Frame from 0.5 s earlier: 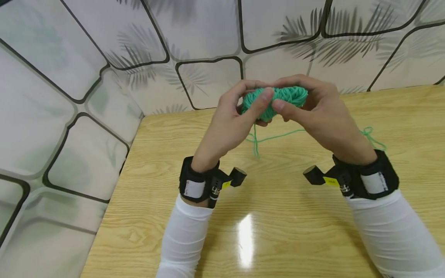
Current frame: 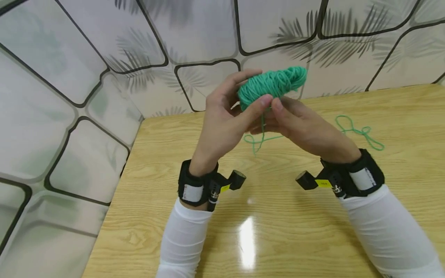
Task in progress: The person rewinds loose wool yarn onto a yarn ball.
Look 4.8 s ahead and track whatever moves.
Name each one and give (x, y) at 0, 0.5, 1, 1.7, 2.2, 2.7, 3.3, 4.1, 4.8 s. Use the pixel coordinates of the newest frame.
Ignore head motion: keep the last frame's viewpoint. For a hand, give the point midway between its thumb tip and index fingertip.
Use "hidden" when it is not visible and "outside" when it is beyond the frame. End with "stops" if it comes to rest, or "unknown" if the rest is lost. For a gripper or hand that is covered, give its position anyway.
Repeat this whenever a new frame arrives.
green yarn ball: (271, 85) (274, 125) (242, 97) (248, 100) (251, 80) (265, 101) (271, 128) (280, 113) (293, 122)
left hand: (265, 87) (269, 116) (251, 92) (255, 101) (245, 88) (252, 102) (262, 116) (265, 107) (273, 119)
right hand: (260, 104) (295, 95) (269, 118) (273, 110) (271, 110) (280, 99) (284, 99) (281, 99) (304, 86)

